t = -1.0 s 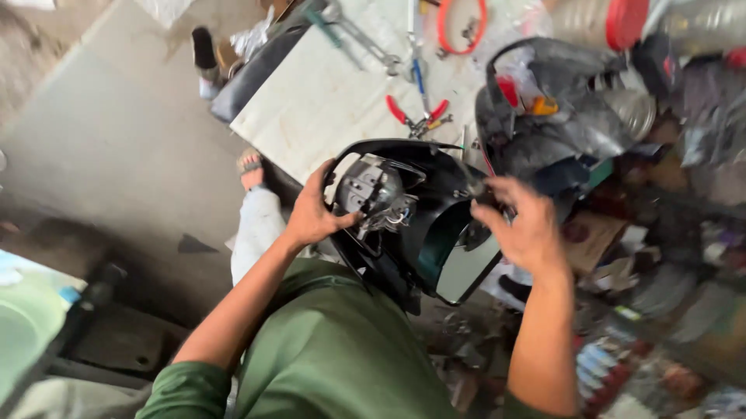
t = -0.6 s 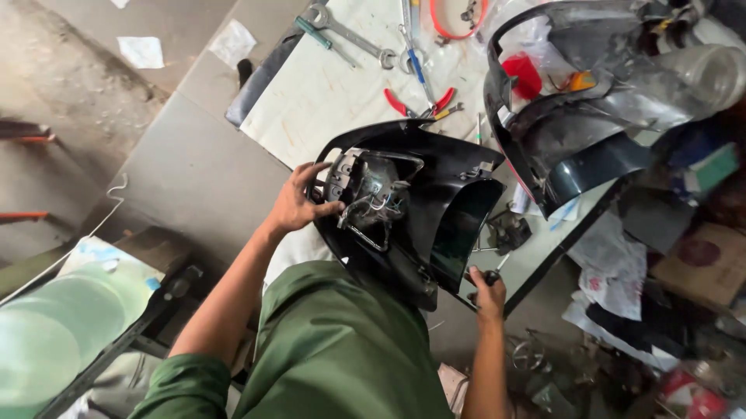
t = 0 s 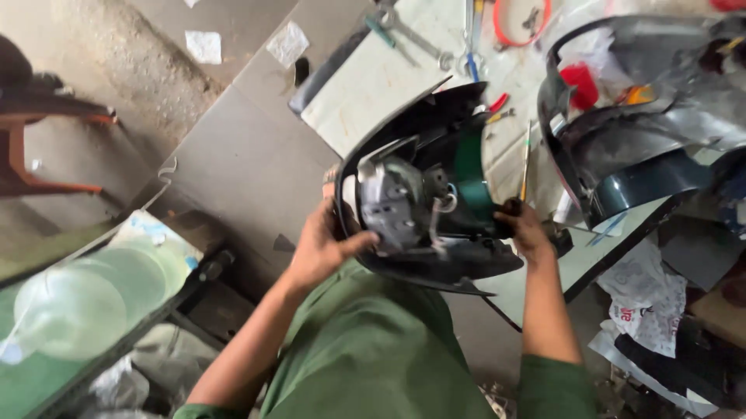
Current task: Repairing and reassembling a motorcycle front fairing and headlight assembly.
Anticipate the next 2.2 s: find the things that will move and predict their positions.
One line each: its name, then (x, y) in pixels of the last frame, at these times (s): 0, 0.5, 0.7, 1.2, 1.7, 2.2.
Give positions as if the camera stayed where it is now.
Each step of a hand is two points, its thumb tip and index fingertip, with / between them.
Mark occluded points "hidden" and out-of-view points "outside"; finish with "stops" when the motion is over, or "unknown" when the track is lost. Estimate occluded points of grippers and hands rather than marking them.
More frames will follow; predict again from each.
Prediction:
black front fairing with headlight and green visor: (422, 192) (440, 178) (446, 155) (375, 142) (319, 105) (316, 93)
black-handled screwdriver: (512, 208) (533, 162) (567, 133) (529, 98) (481, 245) hidden
dark magnet with bunch of screws: (559, 241) (559, 241) (559, 241) (559, 241) (559, 241) (515, 228)
left hand: (373, 234)/(361, 205) (395, 242)/(375, 225) (380, 231)/(361, 221) (330, 236)/(332, 229) (294, 218)/(300, 214) (299, 207)/(289, 194)
right hand: (494, 216)/(503, 211) (512, 170)/(525, 163) (532, 150)/(544, 146) (503, 106)/(507, 115) (472, 230)/(474, 229) (496, 244)/(521, 235)

